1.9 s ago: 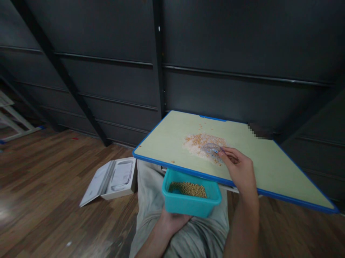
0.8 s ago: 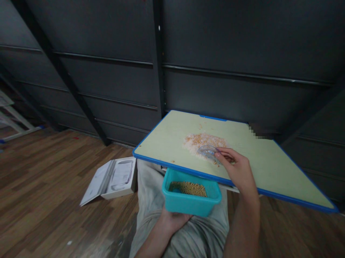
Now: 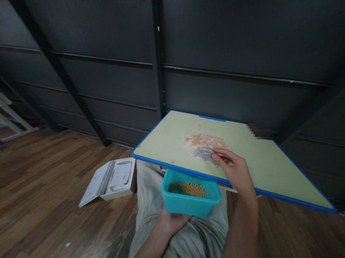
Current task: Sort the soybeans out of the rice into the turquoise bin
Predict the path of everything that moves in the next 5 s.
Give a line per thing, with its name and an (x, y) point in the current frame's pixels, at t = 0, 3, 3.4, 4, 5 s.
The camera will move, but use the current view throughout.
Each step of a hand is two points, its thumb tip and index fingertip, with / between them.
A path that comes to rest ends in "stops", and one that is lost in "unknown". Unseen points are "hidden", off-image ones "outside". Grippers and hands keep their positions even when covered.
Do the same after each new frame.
clear plastic protractor: (204, 153) (199, 164) (199, 164) (204, 154) (199, 159)
right hand: (211, 153)/(210, 152) (207, 165)/(205, 163) (207, 165)/(205, 163) (213, 155)/(212, 154) (206, 161)/(206, 160)

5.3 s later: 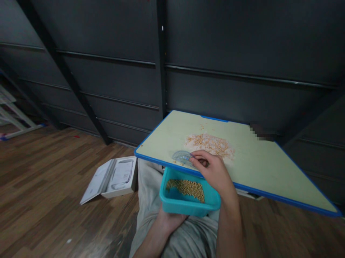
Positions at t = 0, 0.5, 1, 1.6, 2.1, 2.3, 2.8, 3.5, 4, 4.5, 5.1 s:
clear plastic protractor: (183, 157) (203, 157) (209, 149) (210, 148) (209, 150) (211, 149) (207, 151) (206, 153) (205, 155) (204, 158) (202, 160)
left hand: (185, 185)/(190, 174) (185, 183)/(190, 178) (182, 186)/(185, 179) (183, 185)/(187, 182) (183, 184)/(187, 181) (183, 184)/(187, 181) (183, 183)/(187, 180) (182, 184)/(187, 182) (183, 184)/(187, 182) (184, 187)/(188, 185) (185, 187)/(189, 187)
right hand: (190, 160)/(188, 159) (211, 158)/(210, 157) (218, 151)/(216, 152) (218, 151)/(217, 150) (217, 150)/(217, 150) (217, 150)/(217, 151) (215, 152)/(214, 151) (214, 153)/(214, 152) (213, 154)/(211, 153) (212, 157)/(210, 155) (211, 160)/(209, 159)

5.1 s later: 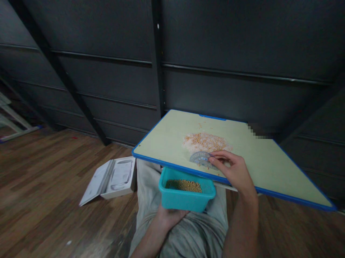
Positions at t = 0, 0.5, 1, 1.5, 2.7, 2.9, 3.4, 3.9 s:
turquoise plastic bin: (187, 190) (187, 190) (186, 190) (195, 196) (191, 193) stops
clear plastic protractor: (201, 158) (199, 162) (201, 162) (203, 163) (208, 148) (211, 147) (208, 149) (206, 149)
right hand: (209, 159)/(207, 157) (208, 162)/(207, 160) (209, 162)/(208, 161) (211, 163)/(213, 165) (215, 148)/(216, 149) (218, 147)/(217, 148) (216, 148)/(215, 148) (215, 150)/(214, 150)

